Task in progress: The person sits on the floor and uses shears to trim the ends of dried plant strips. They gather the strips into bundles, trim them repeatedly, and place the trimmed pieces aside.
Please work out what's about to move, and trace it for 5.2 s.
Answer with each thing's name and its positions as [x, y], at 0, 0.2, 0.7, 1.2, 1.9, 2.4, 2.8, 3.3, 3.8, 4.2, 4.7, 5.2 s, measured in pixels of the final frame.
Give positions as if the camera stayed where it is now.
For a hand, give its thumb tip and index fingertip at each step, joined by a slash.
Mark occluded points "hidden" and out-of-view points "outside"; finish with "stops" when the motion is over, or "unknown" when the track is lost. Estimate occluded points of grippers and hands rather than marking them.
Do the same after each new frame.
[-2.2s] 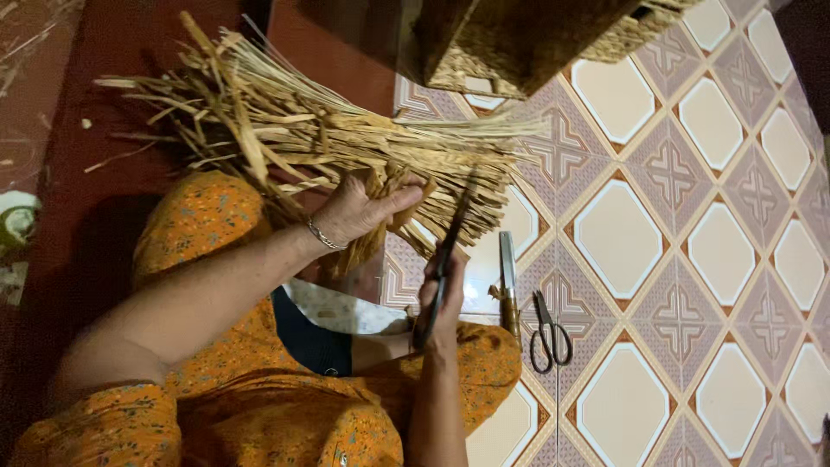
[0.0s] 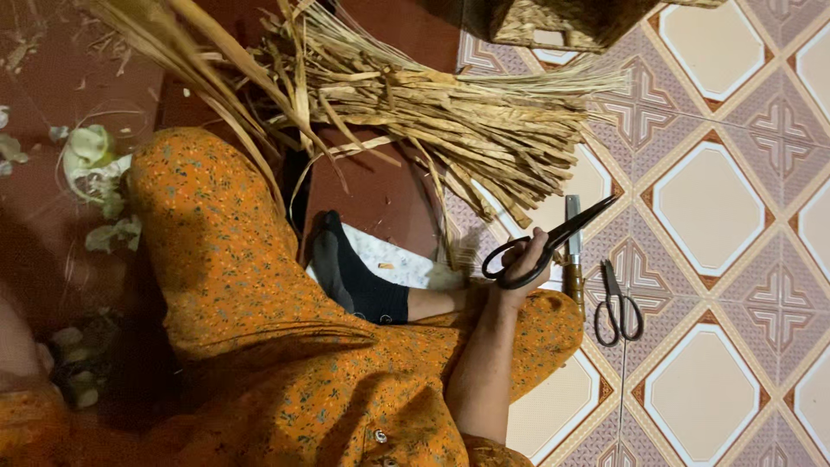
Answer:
large black shears: [551, 240] [553, 239] [551, 234] [547, 221] [558, 250] [545, 246] [485, 230] [471, 228] [469, 230] [475, 231] [556, 266] [563, 272]
small bundle of dried plant strips: [195, 58] [148, 57] [294, 56] [238, 52] [286, 170] [346, 175] [353, 187] [355, 196] [356, 199] [359, 203] [341, 193] [337, 192]
left hand: [254, 3]/outside [261, 23]/[267, 7] [308, 40]/[294, 37] [243, 31]/[231, 27] [371, 188]/[375, 181] [449, 175]/[453, 171] [471, 177]/[459, 174] [469, 189]/[461, 185] [473, 193]/[452, 177] [476, 203]/[466, 200] [463, 201]/[460, 190] [463, 199]/[461, 194]
right hand: [542, 235]/[532, 231] [542, 233]/[532, 237] [539, 227]/[524, 241] [531, 218]/[524, 225] [544, 243]/[541, 238] [534, 247]/[529, 238] [478, 238]/[479, 228] [454, 240]/[475, 222] [452, 240]/[467, 231] [460, 240]/[479, 227] [546, 272]/[535, 249] [564, 281]/[549, 255]

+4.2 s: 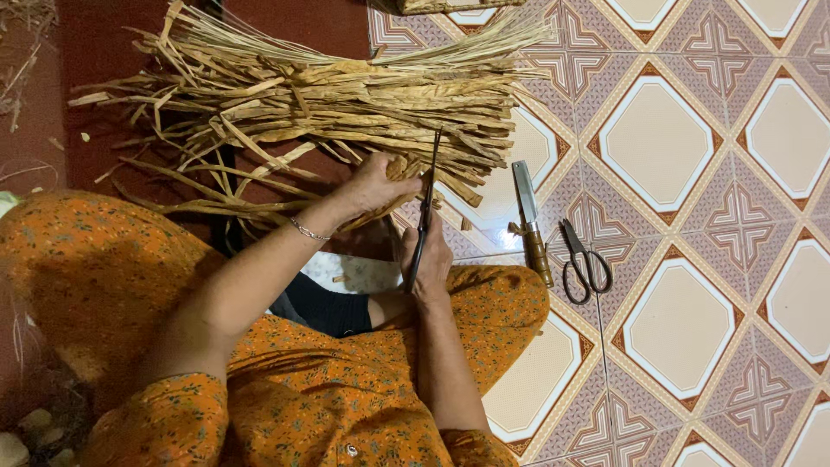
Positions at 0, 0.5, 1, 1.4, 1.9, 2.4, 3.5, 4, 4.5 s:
large black shears: [424, 213] [511, 232] [518, 236] [530, 241] [476, 223] [438, 213] [487, 206] [498, 211] [503, 217]
small bundle of dried plant strips: [298, 210] [279, 203] [274, 203] [291, 225] [292, 210] [301, 222] [303, 229] [267, 165] [210, 62]
left hand: [419, 185]/[410, 182] [408, 184]/[403, 173] [408, 181]/[405, 176] [404, 255]/[409, 258] [432, 190]/[429, 180] [430, 179]/[424, 181] [452, 230]/[443, 231] unknown
right hand: [410, 227]/[429, 208] [501, 240]/[489, 218] [520, 246]/[504, 221] [533, 251]/[513, 226] [474, 233]/[468, 209] [421, 233]/[442, 204] [472, 219]/[462, 219] [502, 221]/[483, 206] [504, 226]/[487, 210]

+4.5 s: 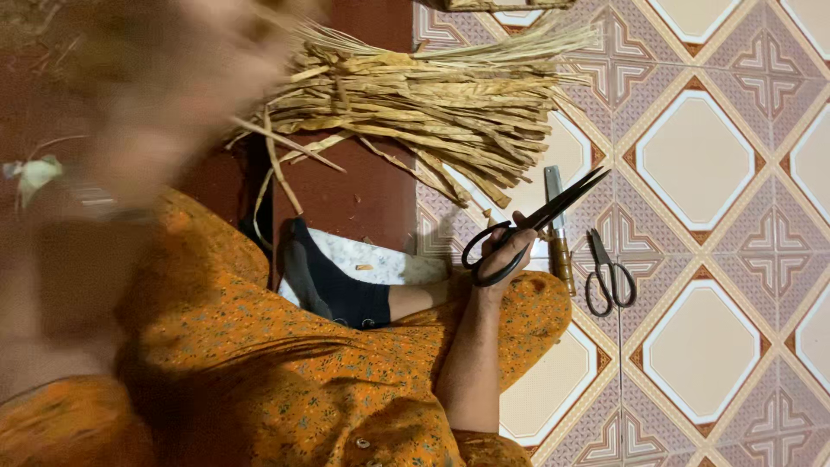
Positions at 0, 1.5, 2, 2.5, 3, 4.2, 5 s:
large black shears: [532, 223] [497, 206] [494, 209] [471, 208] [465, 212] [584, 262] [558, 233]
small bundle of dried plant strips: [266, 45] [339, 195] [334, 192] [337, 208] [329, 210] [344, 198] [343, 182]
left hand: [334, 46]/[331, 34] [428, 188]/[408, 164] [436, 188]/[424, 180] [466, 179]/[457, 178] [462, 179]/[450, 182] [466, 225]/[477, 226] [495, 180]/[494, 181]
right hand: [533, 232]/[515, 215] [496, 233]/[485, 195] [477, 228]/[490, 202] [448, 229]/[481, 200] [447, 227]/[463, 211] [576, 272]/[572, 239] [546, 244]/[543, 217]

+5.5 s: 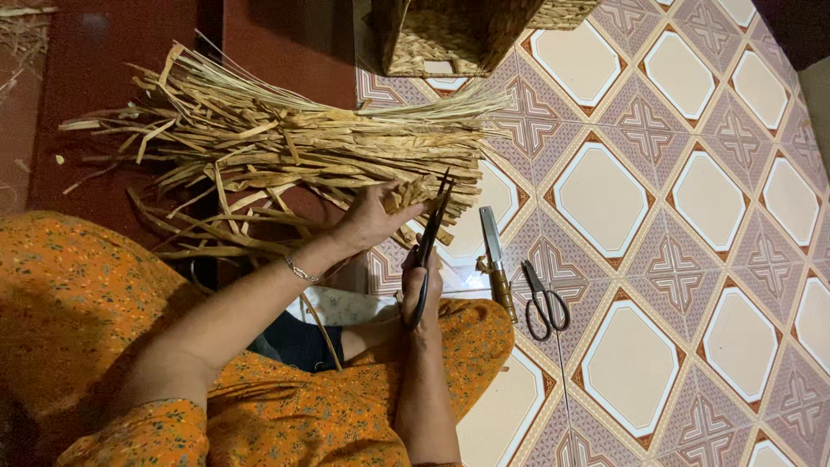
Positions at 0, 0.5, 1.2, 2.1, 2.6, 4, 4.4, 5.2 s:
large black shears: [428, 244] [435, 247] [425, 247] [462, 256] [454, 248] [428, 245] [402, 243] [470, 246]
small bundle of dried plant strips: [298, 236] [301, 243] [295, 243] [285, 158] [277, 166] [298, 192] [312, 230] [285, 255]
left hand: [421, 207]/[416, 199] [420, 215]/[414, 208] [422, 214]/[415, 211] [310, 114]/[304, 114] [316, 116]/[320, 116] [350, 150]/[340, 145] [388, 196]/[375, 192] [390, 266]/[392, 245]
right hand: [421, 268]/[420, 237] [424, 269]/[431, 238] [413, 266]/[427, 247] [468, 264]/[449, 248] [458, 256]/[439, 245] [429, 253]/[416, 243] [405, 265]/[392, 236] [425, 255]/[450, 231]

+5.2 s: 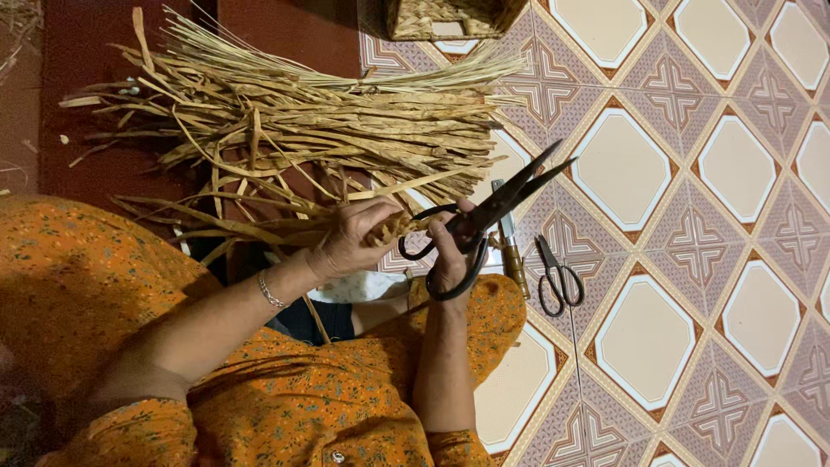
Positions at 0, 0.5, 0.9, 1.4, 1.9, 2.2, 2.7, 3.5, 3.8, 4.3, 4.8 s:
large black shears: [482, 218] [489, 185] [404, 205] [394, 218] [402, 235] [463, 237] [483, 256] [508, 200] [453, 201] [411, 212] [404, 213]
small bundle of dried plant strips: [292, 230] [305, 219] [300, 198] [315, 205] [323, 216] [319, 209] [309, 214] [330, 220] [355, 214] [342, 200] [339, 202]
left hand: [399, 240]/[401, 219] [408, 210]/[405, 196] [366, 166]/[360, 168] [378, 183]/[371, 182] [381, 192]/[376, 188] [383, 184]/[379, 162] [419, 205]/[424, 196] [393, 205]/[385, 203] [414, 190]/[412, 184] [394, 174]/[390, 181] [392, 178]/[387, 182]
right hand: [435, 228]/[461, 203] [435, 205]/[463, 172] [415, 234]/[390, 201] [384, 254]/[385, 210] [387, 253]/[392, 229] [468, 255]/[449, 223] [499, 262]/[473, 243] [454, 204]/[484, 182] [403, 211]/[434, 186] [389, 243]/[412, 204] [380, 239]/[408, 204]

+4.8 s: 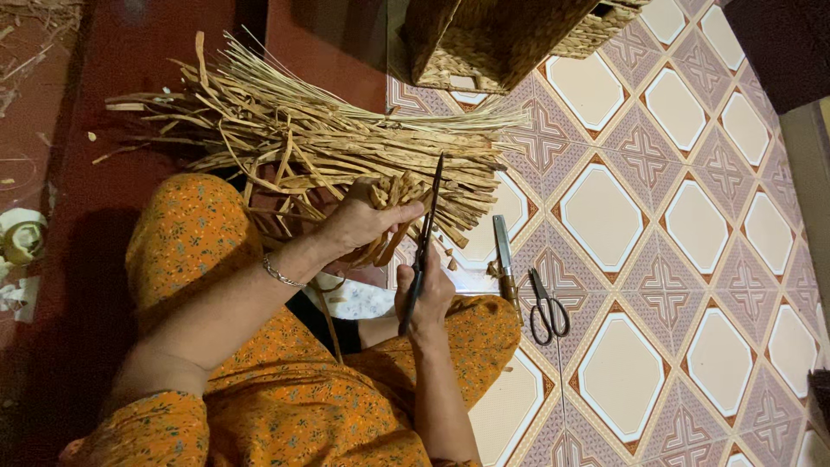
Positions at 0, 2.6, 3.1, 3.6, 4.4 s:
large black shears: [423, 243] [388, 241] stops
small bundle of dried plant strips: [370, 227] [292, 8] [404, 131] [550, 224] [554, 329]
right hand: [402, 263]/[426, 234] outside [392, 173]/[392, 158] [634, 340]/[646, 344] [582, 400]/[610, 396]

